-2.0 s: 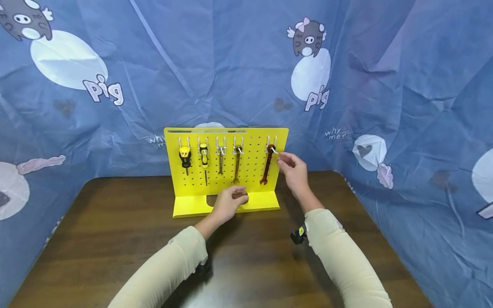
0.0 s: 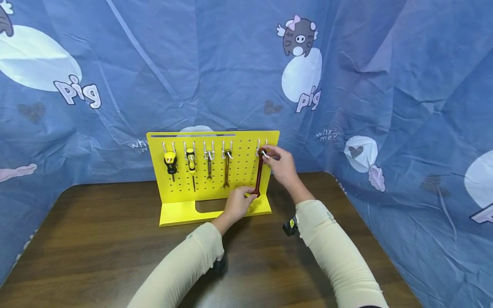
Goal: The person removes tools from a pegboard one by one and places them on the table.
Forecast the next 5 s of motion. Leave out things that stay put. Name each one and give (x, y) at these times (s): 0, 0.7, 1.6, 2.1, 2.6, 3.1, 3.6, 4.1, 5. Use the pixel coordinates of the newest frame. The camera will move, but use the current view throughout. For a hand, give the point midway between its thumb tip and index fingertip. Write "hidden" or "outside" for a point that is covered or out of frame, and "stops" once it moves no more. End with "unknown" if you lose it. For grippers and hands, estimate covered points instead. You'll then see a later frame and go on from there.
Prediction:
red combination wrench: (260, 173) (261, 173) (265, 179) (266, 182) (271, 192) (273, 223) (273, 236) (272, 240) (274, 243)
left hand: (254, 191) (256, 192) (260, 198) (262, 202) (267, 214) (268, 245) (273, 259) stops
right hand: (259, 152) (261, 151) (264, 155) (265, 156) (268, 164) (270, 189) (264, 203) (264, 208) (265, 213)

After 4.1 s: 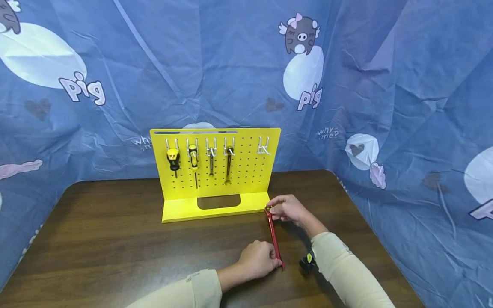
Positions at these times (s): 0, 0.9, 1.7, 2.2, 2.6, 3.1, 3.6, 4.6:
left hand: (274, 258) (274, 258) (274, 259) (273, 254) (252, 218) (227, 185) (227, 180) (227, 189)
right hand: (266, 205) (266, 211) (266, 213) (254, 182) (240, 164) (232, 150) stops

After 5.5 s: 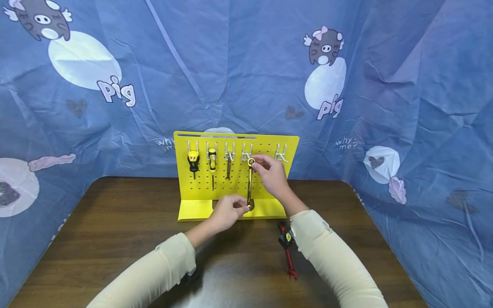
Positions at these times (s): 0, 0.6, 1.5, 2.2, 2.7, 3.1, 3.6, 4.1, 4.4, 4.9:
gold combination wrench: (250, 184) (253, 192) (264, 232) (266, 248) (266, 248) (266, 249) (266, 249) (266, 254) stops
left hand: (247, 204) (249, 215) (261, 253) (264, 269) (264, 267) (264, 267) (264, 267) (263, 260) (256, 233) (230, 181)
right hand: (248, 160) (252, 169) (260, 203) (259, 218) (260, 219) (260, 222) (261, 221) (252, 196) (239, 175) (231, 158)

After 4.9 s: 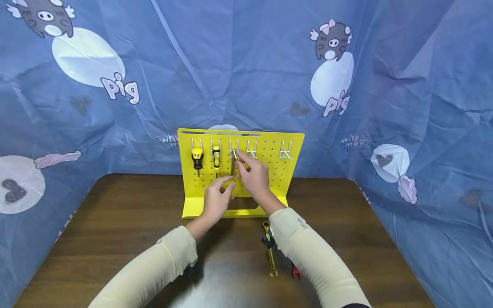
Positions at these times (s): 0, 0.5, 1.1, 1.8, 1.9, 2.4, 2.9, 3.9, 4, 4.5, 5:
small silver wrench: (233, 165) (232, 168) (235, 173) (236, 177) (237, 177) (237, 180) (243, 189) (254, 238) (255, 240) (254, 247) (253, 247)
left hand: (234, 179) (230, 175) (236, 184) (236, 192) (237, 192) (237, 195) (243, 203) (253, 248) (253, 249) (250, 255) (251, 257)
right hand: (235, 156) (231, 155) (232, 157) (233, 161) (233, 161) (234, 162) (240, 169) (249, 215) (250, 217) (250, 224) (251, 226)

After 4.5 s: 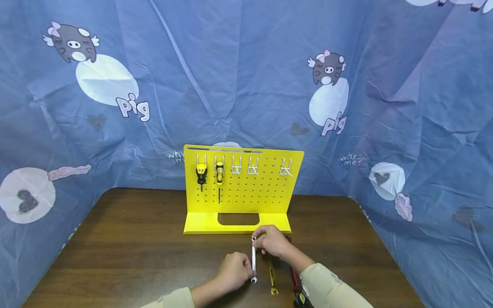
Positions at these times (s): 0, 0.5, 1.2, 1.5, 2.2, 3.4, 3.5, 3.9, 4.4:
left hand: (250, 268) (251, 270) (251, 271) (252, 270) (224, 210) (221, 200) (221, 200) (221, 201) (221, 205)
right hand: (250, 237) (252, 239) (252, 241) (250, 233) (231, 186) (217, 166) (217, 167) (217, 169) (217, 171)

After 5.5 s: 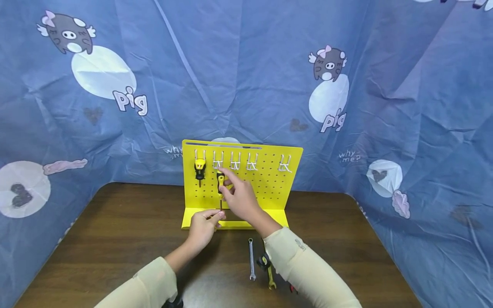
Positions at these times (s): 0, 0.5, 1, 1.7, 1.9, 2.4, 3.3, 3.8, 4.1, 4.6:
long yellow and black screwdriver: (221, 191) (229, 213) (237, 238) (239, 255) stops
left hand: (223, 210) (232, 236) (237, 256) (237, 259) (237, 260) (237, 260) (237, 261) (236, 261) (227, 245) (198, 196)
right hand: (218, 176) (226, 194) (235, 214) (236, 231) (236, 232) (235, 234) (236, 234) (236, 233) (234, 222) (215, 187)

